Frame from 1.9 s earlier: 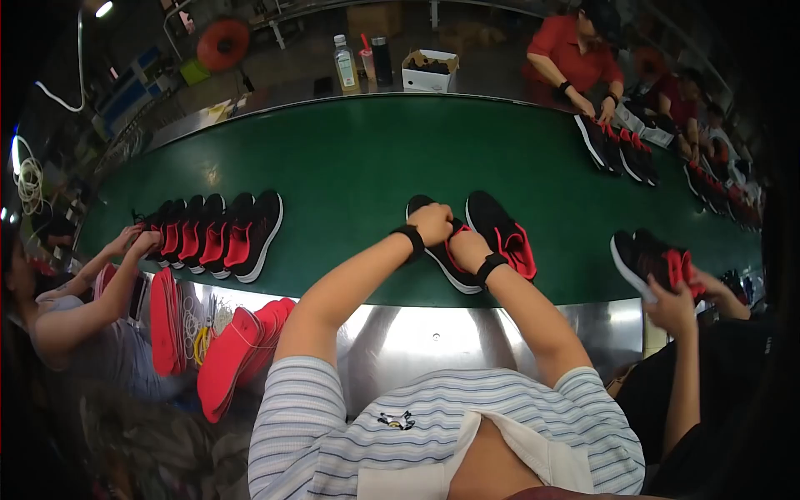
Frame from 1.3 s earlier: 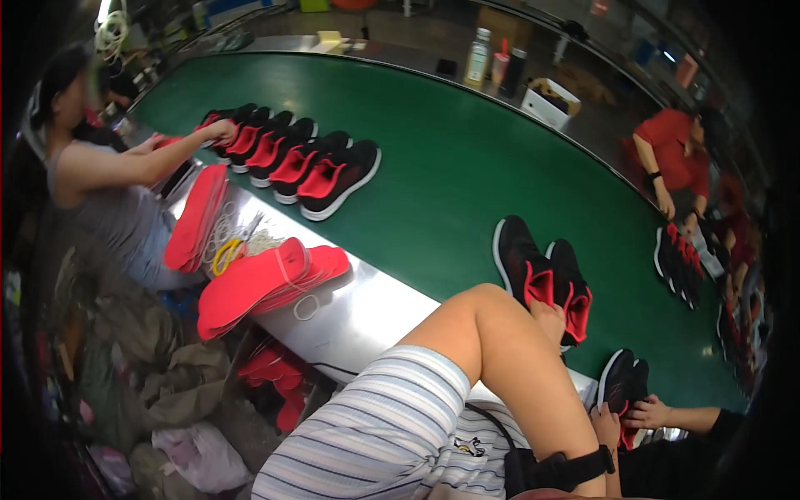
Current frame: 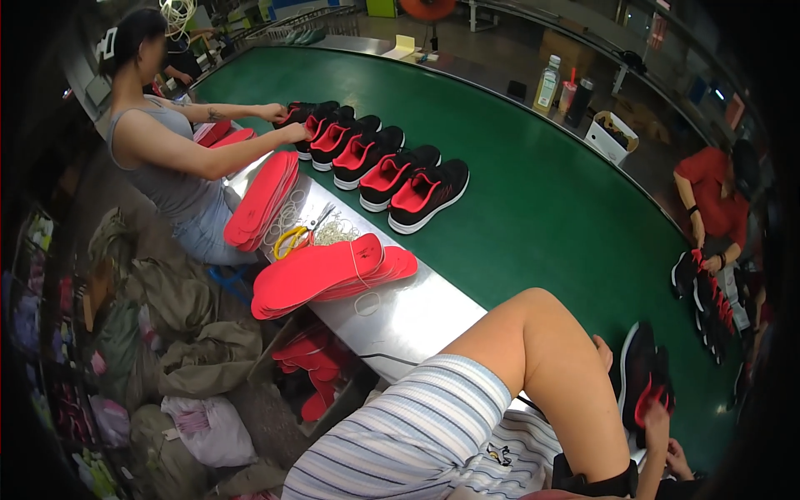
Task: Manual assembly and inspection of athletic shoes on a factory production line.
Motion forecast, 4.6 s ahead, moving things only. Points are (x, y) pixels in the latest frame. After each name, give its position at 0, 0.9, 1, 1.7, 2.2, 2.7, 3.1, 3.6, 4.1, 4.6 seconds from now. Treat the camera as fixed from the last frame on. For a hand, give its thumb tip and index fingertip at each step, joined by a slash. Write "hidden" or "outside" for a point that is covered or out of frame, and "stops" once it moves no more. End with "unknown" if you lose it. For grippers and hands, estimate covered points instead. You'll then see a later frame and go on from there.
black sneaker with red lining: (398, 177) (415, 176) (427, 187) (541, 258) (536, 265) (536, 265) (543, 279) (552, 277) (553, 286) (556, 287)
black sneaker with red lining: (429, 196) (449, 200) (470, 197) (561, 285) (555, 284) (567, 294) (580, 294) (591, 298) stops
left hand: (591, 471)/(590, 464) (412, 229)/(414, 206) (460, 228)/(450, 206) (529, 300)/(527, 293) (559, 281)/(568, 263) (574, 292)/(584, 289) (534, 278)/(539, 265) (560, 290)/(544, 295) (547, 289)/(558, 269) (566, 275)/(574, 278)
right hand: (577, 354)/(589, 342) (563, 382)/(567, 373) (566, 372)/(570, 363) (565, 277)/(567, 269) (556, 319)/(554, 310) (560, 306)/(559, 301) (569, 341)/(567, 325) (557, 294)/(561, 283) (547, 312)/(549, 304) (540, 284)/(542, 282)

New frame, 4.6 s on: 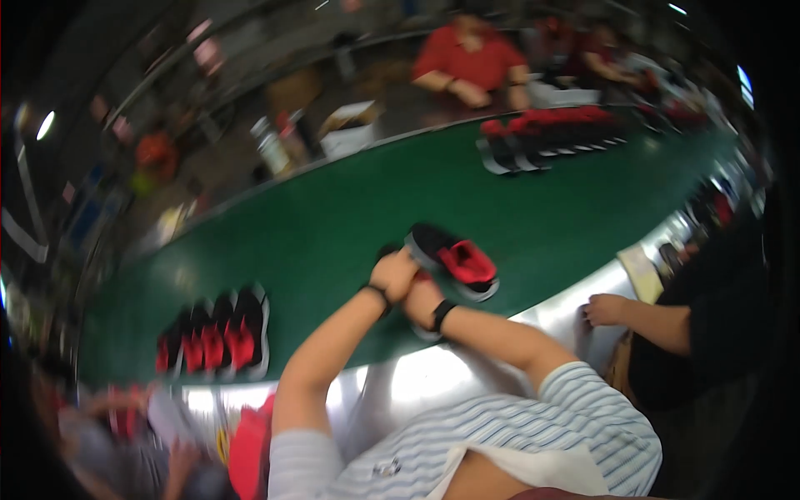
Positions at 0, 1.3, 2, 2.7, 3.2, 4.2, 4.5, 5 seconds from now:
black sneaker with red lining: (410, 294) (462, 237) (462, 237) (462, 237) hidden hidden hidden hidden
black sneaker with red lining: (249, 331) (381, 295) (384, 299) (384, 296) (388, 295) (390, 317) stops
black sneaker with red lining: (220, 335) (220, 335) (220, 335) (220, 335) (220, 335) (242, 336) (256, 333) (298, 322)
left hand: (410, 275)/(417, 269) (409, 319)/(403, 310) (380, 297)/(377, 300) (401, 291)/(392, 274) (406, 286)/(411, 279) (257, 368)/(248, 361) (284, 342)/(277, 340) (331, 344)/(328, 340)
right hand: (404, 298)/(405, 294) (418, 286)/(419, 260) (403, 278)/(403, 271) (402, 318)/(406, 320) (395, 302)/(393, 299) (438, 385)/(445, 369) (432, 393)/(446, 373) (430, 397)/(438, 379)

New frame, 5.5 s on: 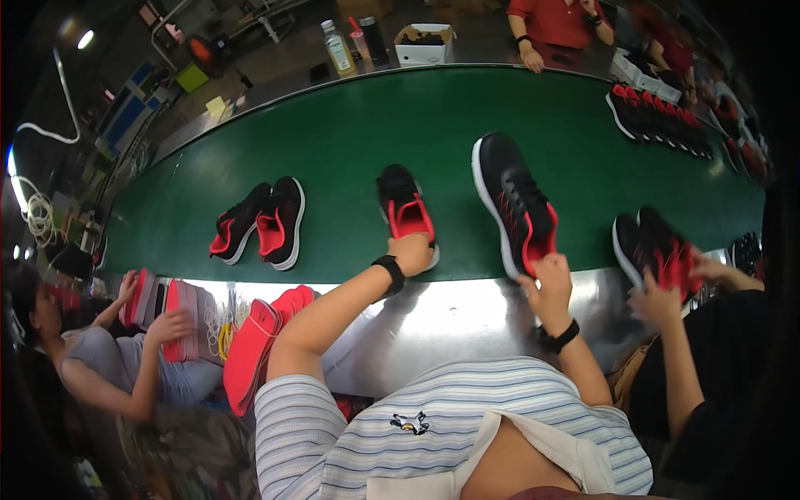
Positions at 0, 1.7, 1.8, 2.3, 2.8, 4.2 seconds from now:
black sneaker with red lining: (408, 216) (429, 220) (430, 221) (420, 258) (410, 261) (562, 271)
black sneaker with red lining: (281, 222) (281, 222) (281, 222) (281, 222) (281, 222) (356, 236)
left hand: (430, 251)/(423, 247) (439, 218)/(442, 203) (420, 225)/(412, 211) (398, 270)/(391, 235) (382, 274)/(383, 246) (386, 273)/(389, 260)
right hand: (522, 279)/(532, 267) (449, 255)/(448, 250) (453, 273)/(455, 260) (456, 345)/(462, 334) (446, 352)/(447, 339) (367, 214)/(359, 211)

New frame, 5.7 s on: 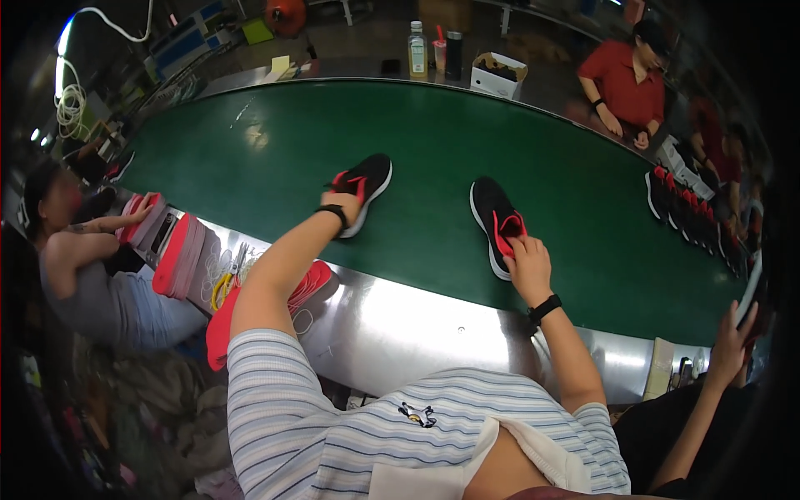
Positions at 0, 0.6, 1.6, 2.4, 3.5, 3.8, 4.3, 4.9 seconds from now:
black sneaker with red lining: (498, 226) (521, 230) (521, 230) (547, 262) hidden hidden (518, 292) (509, 289)
black sneaker with red lining: (360, 191) (454, 237) (461, 240) (492, 245) (477, 272) (472, 276) (452, 319) (452, 319)
left hand: (352, 199)/(352, 195) (442, 206)/(438, 208) (472, 256)/(481, 245) (465, 274)/(457, 242) (452, 300)/(441, 266) (445, 294)/(446, 267) (494, 263)/(495, 233) (498, 250)/(499, 239)
right hand: (509, 258)/(512, 239) (463, 249)/(456, 226) (486, 263)/(483, 261) (543, 300)/(551, 280) unknown

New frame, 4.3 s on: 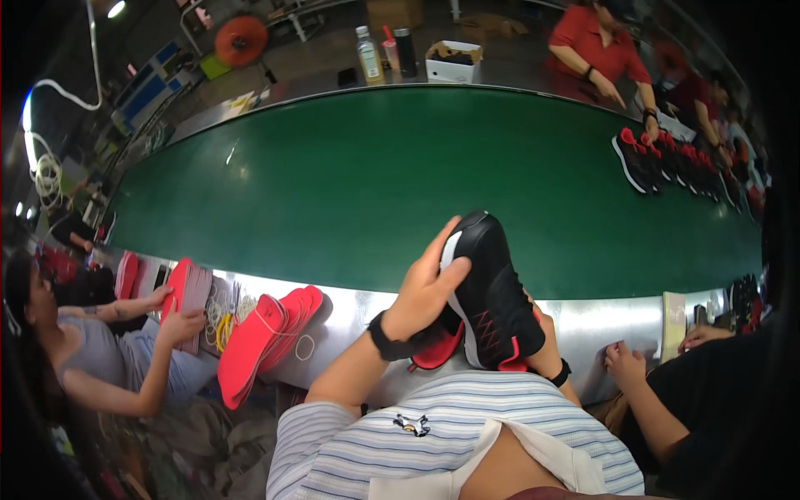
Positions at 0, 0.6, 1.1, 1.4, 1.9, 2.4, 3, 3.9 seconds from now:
black sneaker with red lining: (491, 291) (480, 291) (486, 297) (489, 301) (488, 305) stops
left hand: (463, 262)/(460, 227) (465, 246)/(465, 233) (455, 254)/(462, 230) (448, 268)/(460, 237) (437, 264)/(451, 246) (437, 262)/(450, 241) (439, 263)/(450, 249) (434, 261)/(454, 250)
right hand: (505, 327)/(514, 287) (504, 328)/(514, 290) (517, 321)/(523, 282) (526, 317)/(527, 283) (535, 319)/(534, 287) (527, 322)/(525, 292) (537, 322)/(533, 292) (518, 328)/(513, 305)

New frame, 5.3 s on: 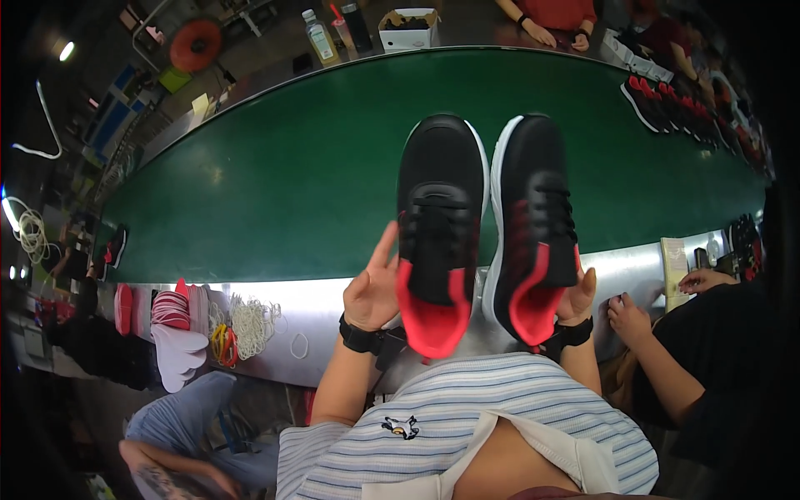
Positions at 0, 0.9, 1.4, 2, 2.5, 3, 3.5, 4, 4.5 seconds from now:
black sneaker with red lining: (532, 230) (520, 240) (528, 262) (414, 259) (400, 270) (436, 312) (462, 305) (465, 308) (468, 309)
black sneaker with red lining: (441, 234) (439, 255) (481, 280) stops
left hand: (388, 278)/(415, 230) (419, 298)/(428, 261) (433, 271)/(428, 241) (359, 224)/(398, 211) (343, 251)/(369, 235) (450, 305)/(440, 263) (482, 302)/(466, 261) (495, 307)/(499, 273) (503, 310)/(507, 277)
right hand: (589, 271)/(550, 224) (553, 271)/(526, 248) (547, 266)/(517, 260) (677, 209)/(675, 211) (656, 217)/(654, 210) (674, 184)/(674, 178) (523, 296)/(518, 265) (552, 284)/(543, 263) (560, 283)/(549, 270)

